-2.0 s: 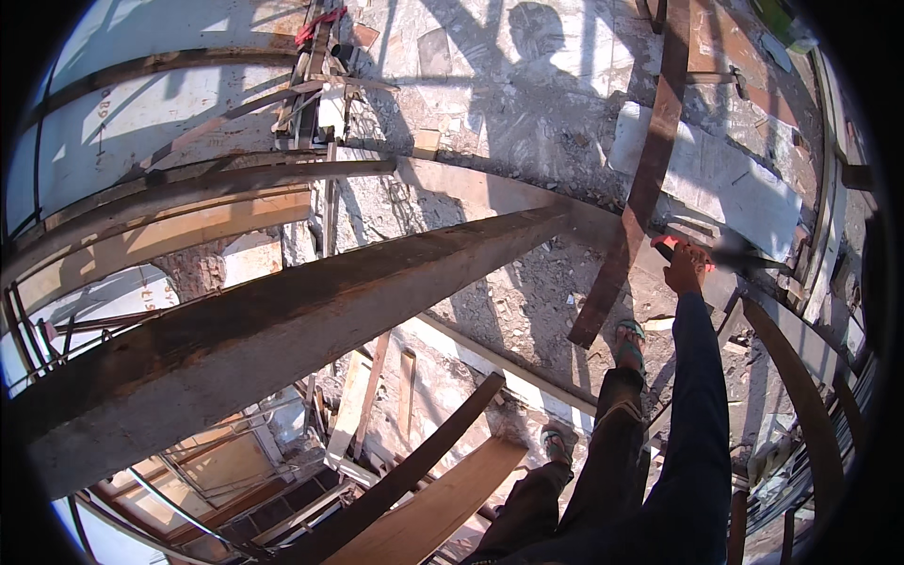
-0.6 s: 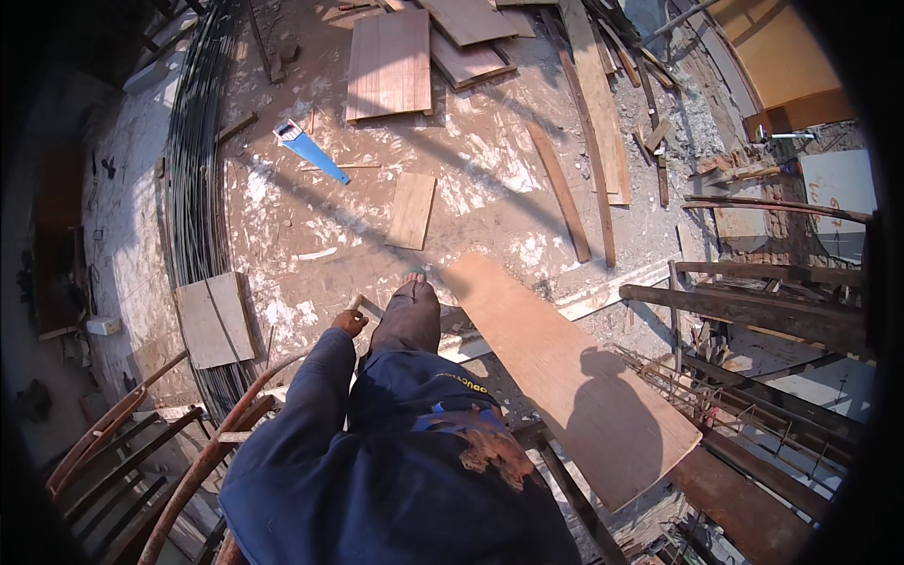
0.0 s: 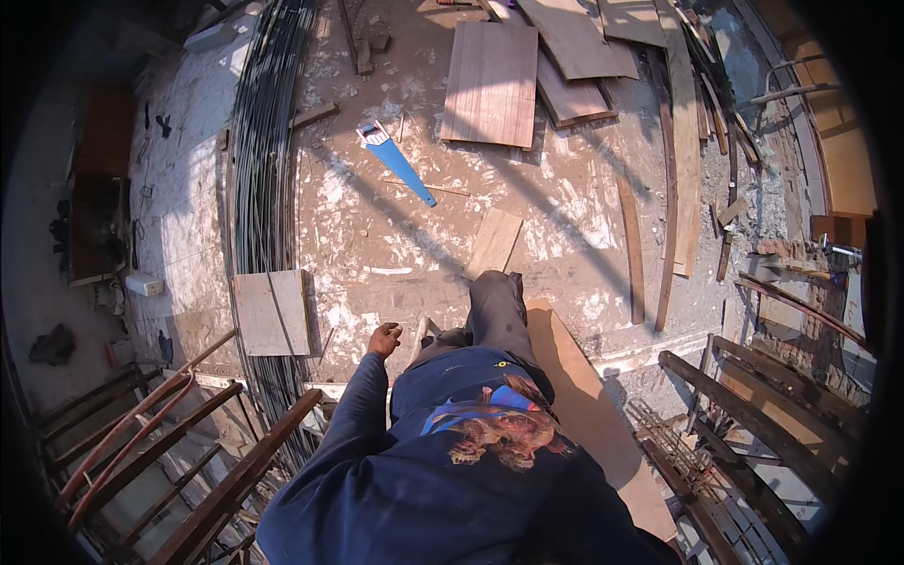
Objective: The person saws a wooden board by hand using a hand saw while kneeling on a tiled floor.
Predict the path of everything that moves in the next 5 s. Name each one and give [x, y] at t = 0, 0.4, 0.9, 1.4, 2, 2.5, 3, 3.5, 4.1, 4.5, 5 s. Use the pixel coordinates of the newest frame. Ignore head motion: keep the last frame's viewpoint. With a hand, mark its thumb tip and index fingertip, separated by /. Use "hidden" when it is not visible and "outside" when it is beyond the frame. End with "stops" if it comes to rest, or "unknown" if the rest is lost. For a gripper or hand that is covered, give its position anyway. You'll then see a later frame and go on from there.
hand saw with orange handle: hidden hidden [536, 171] [464, 88] [479, 80] [428, 72] [441, 60] [466, 57] stops
pinkish rectangular plywood panel: [490, 83] [490, 83] [490, 83] [490, 83] [494, 84] [490, 107] [496, 94] [499, 70] [500, 71] [507, 75] [517, 79]
left hand: [402, 327]/[398, 324] [387, 188]/[385, 188] [367, 83]/[356, 96] outside [517, 77]/[536, 76] [532, 97]/[549, 92] [528, 84]/[542, 82] [505, 64]/[530, 59] [517, 70]/[537, 66] [523, 75]/[542, 71] [533, 79]/[555, 78]
right hand: [565, 365]/[568, 354] [528, 343]/[531, 336] [536, 208]/[555, 201] [456, 92]/[461, 103] [454, 72]/[460, 83] [399, 55]/[405, 66] [408, 51]/[414, 60] [435, 59]/[445, 64] stops

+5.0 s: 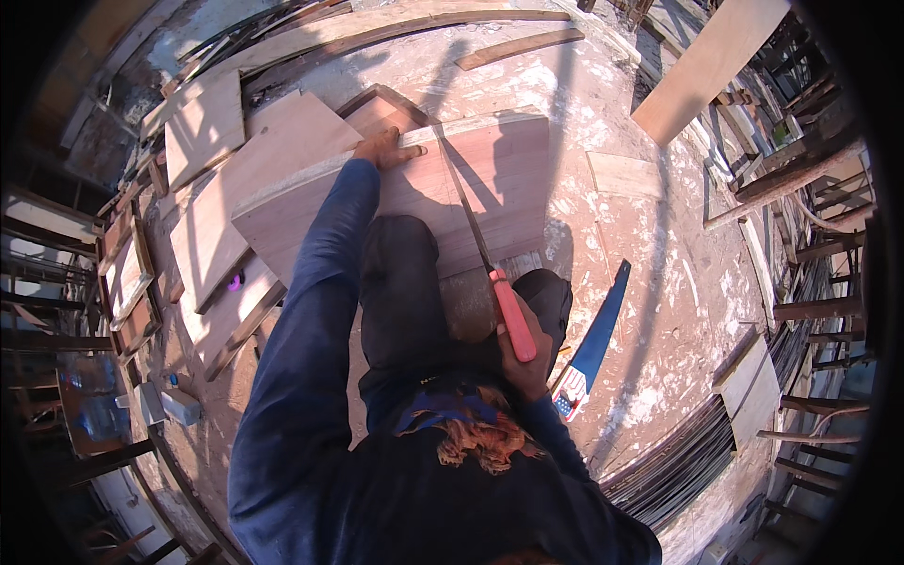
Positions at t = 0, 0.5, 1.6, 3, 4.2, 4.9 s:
hand saw with orange handle: [480, 243] [460, 192] [464, 233] [469, 233] [460, 149] [475, 256]
left hand: [426, 153]/[396, 134] [428, 170]/[399, 137] [424, 179]/[401, 142] [424, 176]/[400, 140] [429, 173]/[410, 139] [414, 175]/[395, 144]
right hand: [502, 328]/[515, 295] [480, 266]/[488, 231] [491, 307]/[499, 269] [487, 311]/[493, 275] [471, 215]/[474, 188] [495, 326]/[499, 298]

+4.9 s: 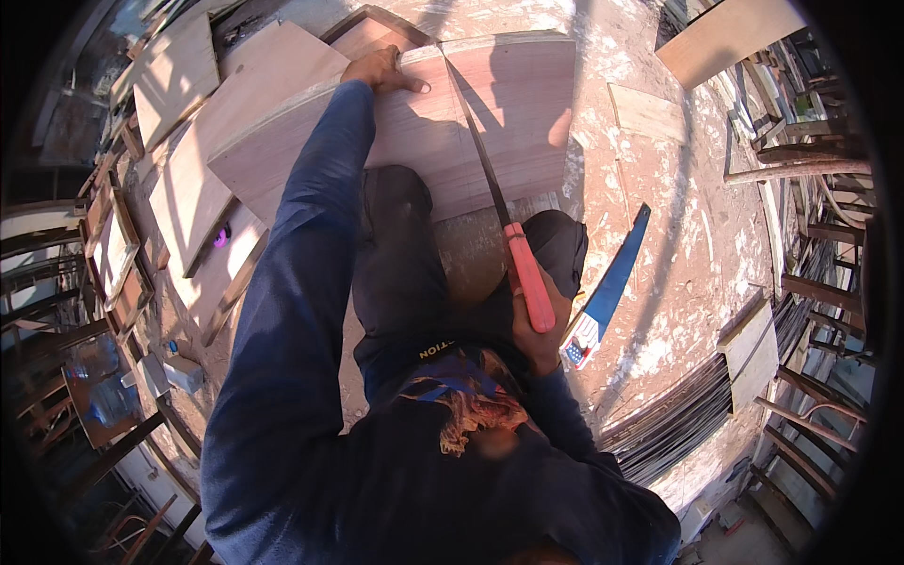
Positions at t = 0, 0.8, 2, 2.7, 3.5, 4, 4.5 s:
hand saw with orange handle: [499, 201] [477, 109] [490, 136] [469, 107] [489, 54] [481, 41] [474, 41]
pinkish rectangular plywood panel: [407, 134] [413, 136] [420, 134] [411, 131] [433, 132] [430, 134] [425, 129]
left hand: [420, 98]/[396, 63] [432, 87]/[409, 55] [440, 92]/[412, 57] [431, 90]/[403, 64] [446, 99]/[418, 63] [452, 98]/[420, 57] [450, 92]/[422, 57]
right hand: [521, 286]/[526, 252] [501, 192]/[502, 171] [513, 218]/[518, 185] [491, 183]/[496, 153] [498, 148]/[502, 126] [496, 128]/[497, 106] [495, 121]/[497, 96]

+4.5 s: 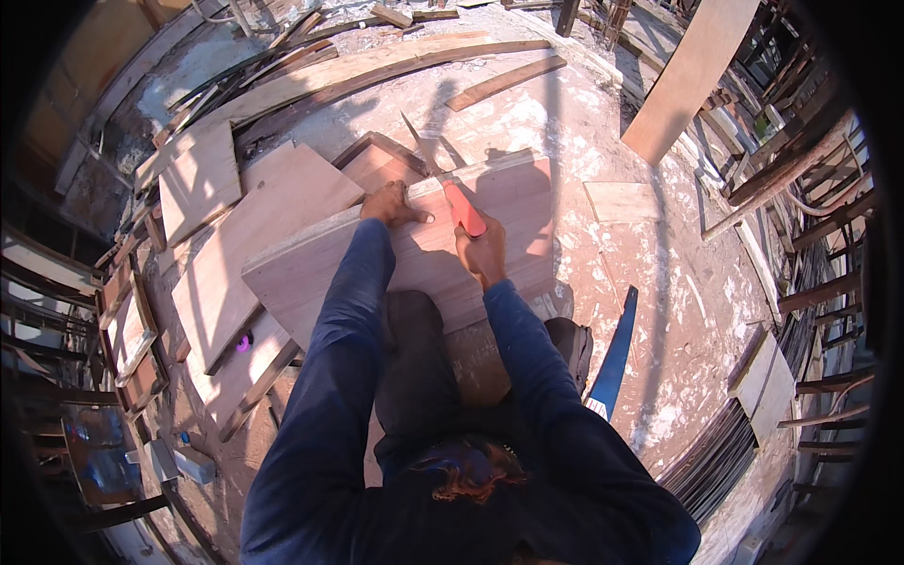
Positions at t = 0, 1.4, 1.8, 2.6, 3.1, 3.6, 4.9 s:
hand saw with orange handle: [441, 177] [448, 187] [450, 223] [478, 298] [469, 291] [462, 265] [464, 279]
pinkish rectangular plywood panel: [411, 257] [413, 260] [404, 265] [396, 265] [392, 266] [397, 266] [390, 267]
left hand: [427, 222]/[401, 192] [424, 222]/[394, 190] [420, 222]/[393, 194] [410, 220]/[387, 193] [408, 221]/[382, 196] [411, 223]/[386, 198] [404, 218]/[379, 195]
right hand: [467, 243]/[465, 221] [475, 263]/[473, 243] [481, 295]/[479, 271] [499, 349]/[500, 321] [495, 333]/[492, 306] [485, 312]/[483, 289] [489, 327]/[487, 301]

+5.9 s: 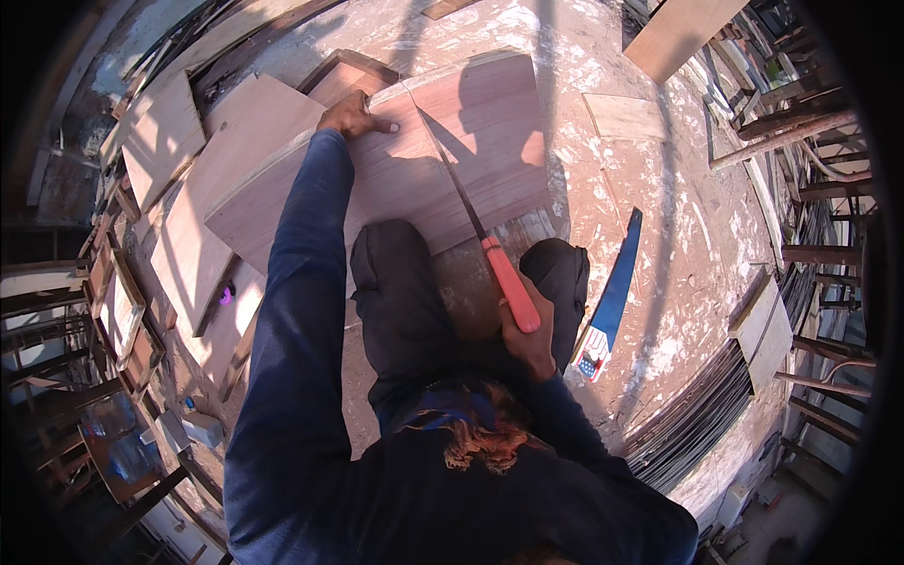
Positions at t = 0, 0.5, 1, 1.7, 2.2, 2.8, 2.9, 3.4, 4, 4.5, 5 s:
hand saw with orange handle: [475, 220] [482, 224] [455, 161] [465, 192] [454, 130] [450, 142] [479, 221] [460, 160] [444, 120] [460, 176] [484, 200]
pinkish rectangular plywood panel: [393, 177] [401, 168] [405, 160] [402, 172] [406, 173] [397, 179] [390, 175] [400, 178] [403, 175] [398, 171] [390, 175]
left hand: [398, 128]/[371, 101] [401, 132]/[374, 103] [403, 125]/[379, 94] [399, 123]/[374, 96] [403, 124]/[380, 97] [406, 120]/[379, 93] [397, 121]/[376, 97] [410, 124]/[390, 107] [414, 119]/[388, 89] stops
right hand: [504, 286]/[505, 250] [499, 286]/[503, 245] [476, 226]/[480, 189] [491, 260]/[492, 228] [478, 204]/[479, 172] [480, 211]/[477, 184] [507, 286]/[506, 251] [487, 227]/[485, 196] [471, 174]/[466, 156] [488, 245]/[488, 217] [524, 273]/[521, 249]

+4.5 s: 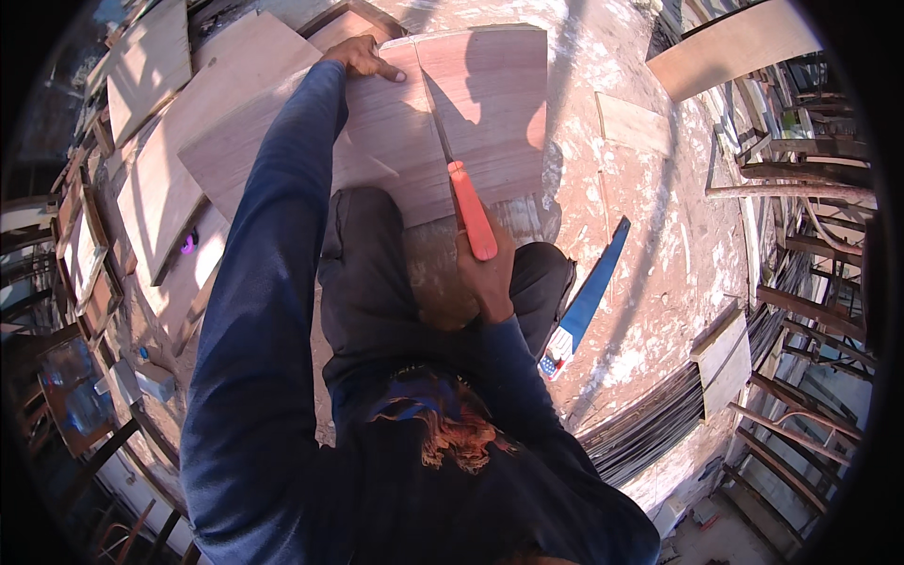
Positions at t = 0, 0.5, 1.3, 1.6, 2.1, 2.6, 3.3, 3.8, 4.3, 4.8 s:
hand saw with orange handle: [448, 151] [469, 181] [439, 94] [471, 201] [471, 237] [463, 228] [446, 145] [455, 192] [466, 228] [476, 251]
right hand: [467, 230]/[471, 200] [500, 265]/[501, 239] [455, 168]/[458, 150] [488, 267]/[492, 235] [487, 297]/[493, 262] [478, 293]/[485, 255] [466, 221]/[469, 191] [470, 264]/[476, 228] [484, 298]/[489, 266] [493, 315]/[497, 280]

